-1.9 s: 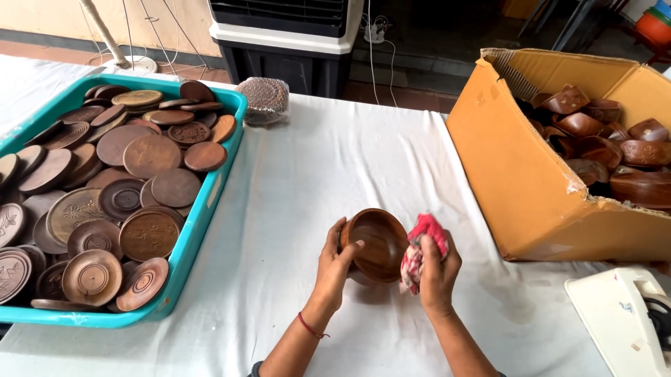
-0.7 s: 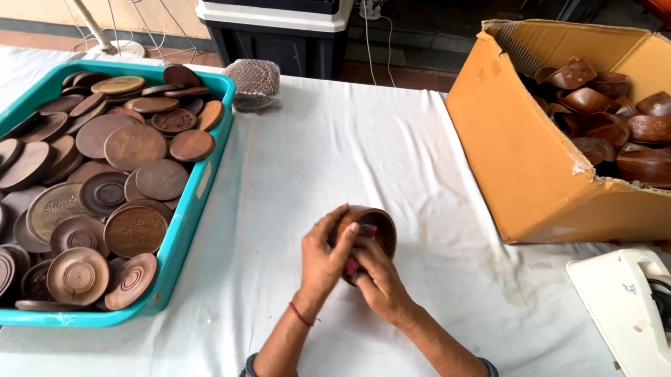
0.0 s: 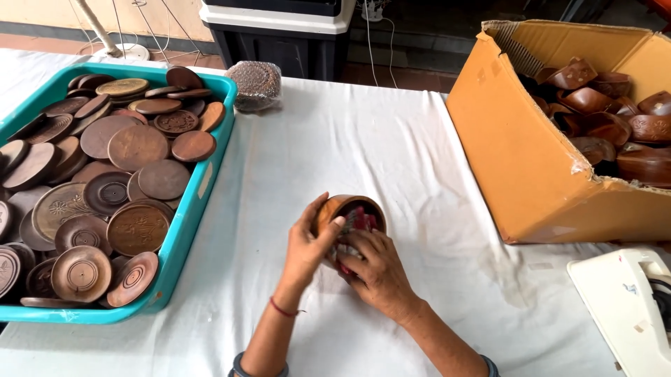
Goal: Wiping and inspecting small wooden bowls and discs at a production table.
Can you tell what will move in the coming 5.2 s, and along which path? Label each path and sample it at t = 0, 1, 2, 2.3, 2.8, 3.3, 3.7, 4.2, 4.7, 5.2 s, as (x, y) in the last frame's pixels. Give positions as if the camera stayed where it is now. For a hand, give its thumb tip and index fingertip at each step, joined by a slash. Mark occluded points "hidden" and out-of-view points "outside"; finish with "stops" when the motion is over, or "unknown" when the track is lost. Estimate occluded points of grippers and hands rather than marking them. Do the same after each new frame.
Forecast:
round wooden bowl: (351, 228) (367, 229) (363, 230) (362, 227) (366, 225) (374, 232) (367, 228) (367, 236) (368, 231) (363, 238)
red and white patterned cloth: (354, 232) (370, 227) (363, 251) (361, 247) (366, 242) (378, 230) (357, 255) (390, 212) (396, 234) (391, 235)
left hand: (339, 220)/(323, 194) (360, 228)/(344, 205) (364, 232)/(339, 197) (355, 225)/(331, 196) (360, 228)/(337, 196) (361, 230)/(349, 199) (355, 225)/(345, 199) (366, 235)/(347, 204) (367, 248)/(352, 212) (356, 254)/(357, 210)
right hand: (341, 271)/(339, 252) (356, 263)/(351, 242) (345, 268)/(353, 236) (342, 268)/(349, 240) (344, 263)/(352, 228) (373, 246)/(373, 220) (361, 260)/(348, 242) (385, 228)/(392, 199) (392, 226)/(398, 218) (380, 234)/(387, 211)

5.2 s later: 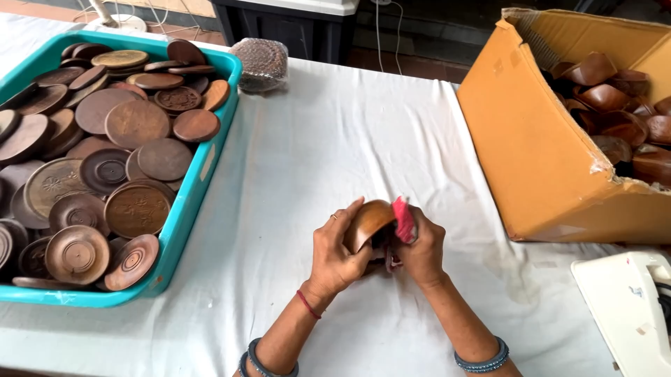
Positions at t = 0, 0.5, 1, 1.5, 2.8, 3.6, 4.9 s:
round wooden bowl: (371, 232) (365, 225) (357, 215) (361, 227) (369, 220) (360, 219) (374, 224)
red and white patterned cloth: (401, 230) (399, 231) (373, 251) (397, 234) (374, 231) (357, 254) (404, 232)
left hand: (364, 248)/(367, 203) (350, 235)/(346, 193) (346, 217)/(328, 197) (360, 225)/(345, 198) (367, 218)/(348, 206) (360, 213)/(339, 202) (382, 233)/(362, 207)
right hand: (388, 228)/(398, 206) (389, 227)/(395, 210) (367, 234)/(364, 233) (389, 230)/(395, 213) (366, 253)/(358, 216) (361, 259)/(345, 245) (391, 221)/(391, 211)

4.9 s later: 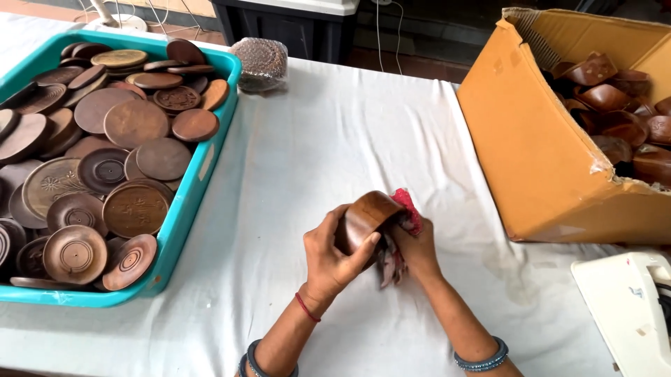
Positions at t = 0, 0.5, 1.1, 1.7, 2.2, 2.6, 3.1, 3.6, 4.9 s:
round wooden bowl: (370, 225) (369, 238) (350, 222) (360, 224) (356, 231) (341, 210) (367, 227) (348, 215) (364, 220)
red and white patterned cloth: (401, 232) (394, 232) (386, 245) (401, 237) (389, 260) (369, 263) (421, 218) (409, 215) (379, 224)
left hand: (379, 235)/(358, 208) (379, 250)/(368, 203) (332, 211)/(318, 184) (326, 206)/(328, 183) (324, 211)/(327, 186) (306, 205)/(303, 182) (347, 213)/(343, 188) (333, 199)/(318, 189) (364, 217)/(360, 193)
right hand: (388, 222)/(387, 211) (383, 227)/(392, 208) (372, 233)/(372, 235) (423, 208)/(387, 197) (408, 211)/(368, 206) (361, 244)/(364, 221) (399, 220)/(405, 204) (391, 215)/(406, 203) (374, 238)/(371, 219)

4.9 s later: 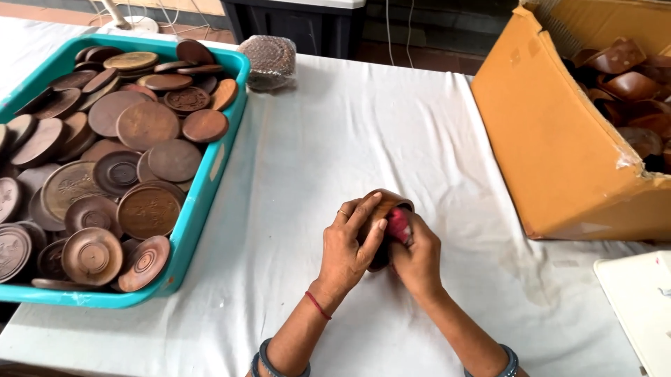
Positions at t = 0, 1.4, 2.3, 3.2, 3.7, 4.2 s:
round wooden bowl: (384, 222) (385, 241) (362, 223) (372, 215) (381, 210) (376, 212)
red and white patterned cloth: (398, 226) (427, 217) (403, 241) (406, 256) (422, 238) (449, 218)
left hand: (384, 219)/(379, 195) (378, 244)/(378, 201) (339, 215)/(337, 196) (340, 208)/(335, 189) (359, 210)/(340, 196) (338, 202)/(338, 190)
right hand: (392, 240)/(390, 221) (414, 225)/(415, 204) (386, 238)/(390, 224) (420, 217)/(401, 221) (420, 204)/(416, 220) (459, 192)/(449, 205)

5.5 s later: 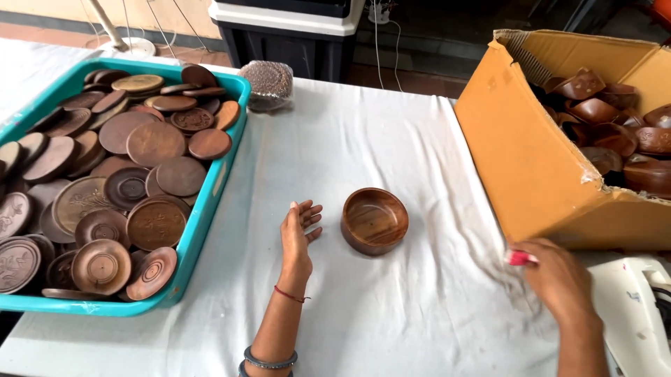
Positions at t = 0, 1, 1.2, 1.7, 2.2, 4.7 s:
left hand: (293, 205)/(312, 203) (291, 282)/(291, 277) (299, 264)/(300, 261) (306, 209)/(310, 212) (301, 213)/(302, 207) (298, 242)/(304, 247)
right hand: (534, 268)/(514, 246) (373, 259)/(366, 236) (354, 248)/(347, 226) (122, 200)/(117, 183) (103, 193)/(79, 164) outside

